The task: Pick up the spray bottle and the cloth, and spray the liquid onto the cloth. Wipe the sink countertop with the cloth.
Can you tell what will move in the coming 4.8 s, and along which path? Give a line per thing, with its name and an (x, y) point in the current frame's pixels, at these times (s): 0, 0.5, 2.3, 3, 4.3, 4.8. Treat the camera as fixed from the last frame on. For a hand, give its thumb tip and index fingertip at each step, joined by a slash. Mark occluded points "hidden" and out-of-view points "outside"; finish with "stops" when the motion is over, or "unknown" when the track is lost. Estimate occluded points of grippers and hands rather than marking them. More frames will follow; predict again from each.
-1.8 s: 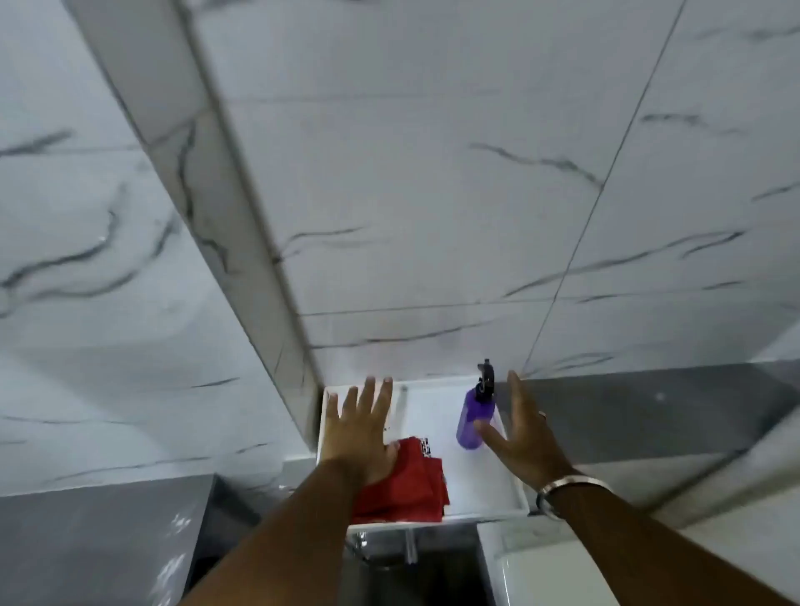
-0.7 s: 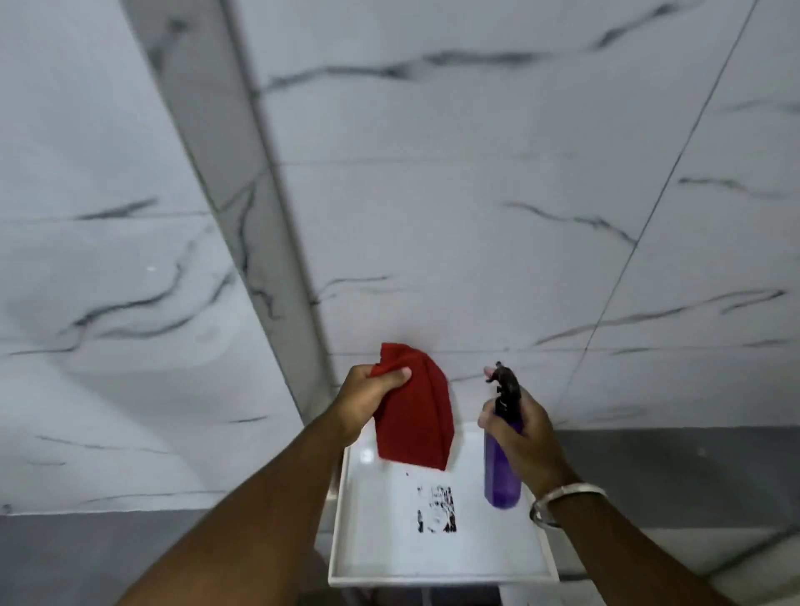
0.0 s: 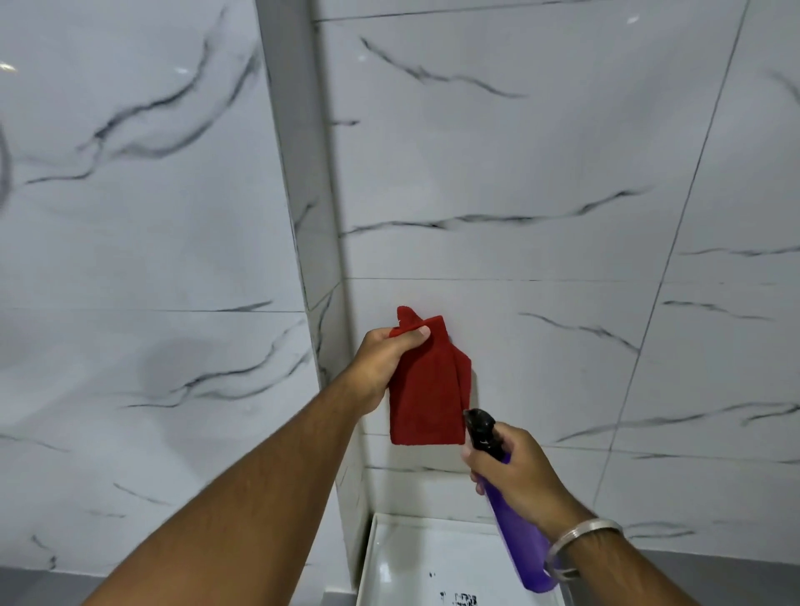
red cloth: (429, 385) (441, 393) (177, 584) outside outside outside
purple spray bottle: (512, 510) (522, 484) (481, 602) hidden hidden hidden
left hand: (430, 331)/(433, 341) (435, 323)/(439, 340) (183, 514)/(199, 509) outside outside outside
right hand: (464, 452)/(468, 455) (473, 418)/(476, 421) outside/(379, 601) (146, 593)/(134, 585) outside outside

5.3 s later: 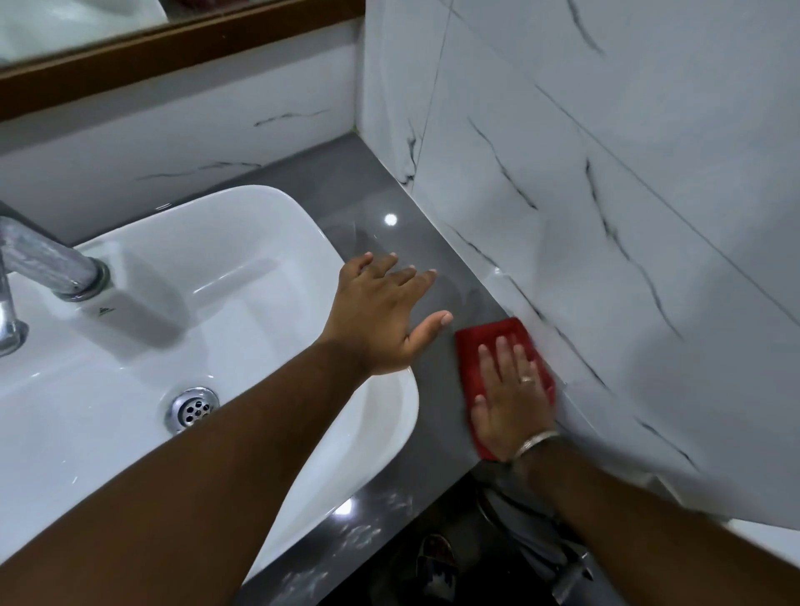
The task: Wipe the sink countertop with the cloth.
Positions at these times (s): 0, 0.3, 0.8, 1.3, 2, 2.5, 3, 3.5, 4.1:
red cloth: (502, 379) (466, 396) (429, 446) (334, 536) (342, 543) (411, 486) outside (417, 468) outside
left hand: (439, 307)/(422, 273) (440, 308)/(423, 274) (407, 346)/(374, 284) outside/(25, 542) outside/(35, 536) outside/(37, 530) outside/(28, 537) outside/(31, 536) outside
right hand: (463, 417)/(464, 359) (471, 427)/(444, 374) (430, 473)/(412, 420) (302, 599)/(297, 523) (285, 596)/(279, 528) (376, 500)/(374, 447) outside (377, 497)/(393, 442) outside

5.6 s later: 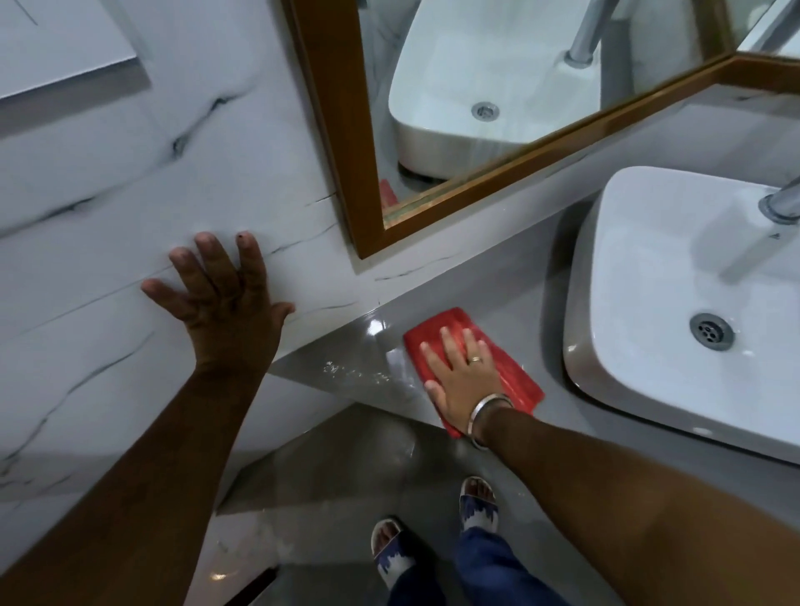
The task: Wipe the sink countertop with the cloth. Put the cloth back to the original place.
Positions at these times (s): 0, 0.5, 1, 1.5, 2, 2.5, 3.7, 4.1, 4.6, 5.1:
red cloth: (470, 367) (433, 381) (404, 377) (356, 375) (526, 348) (493, 366) (465, 375) (581, 479) outside outside
left hand: (290, 298)/(224, 234) (293, 296)/(225, 235) (295, 291)/(226, 233) (299, 291)/(236, 235) (296, 291)/(235, 232) (299, 290)/(233, 236) (419, 389)/(423, 384) (532, 444)/(541, 441) outside outside
right hand: (431, 391)/(426, 353) (409, 412)/(392, 378) (379, 402)/(369, 367) (313, 402)/(298, 365) (482, 346)/(495, 317) (466, 369)/(457, 332) (490, 395)/(492, 381) (613, 521)/(612, 500) outside outside

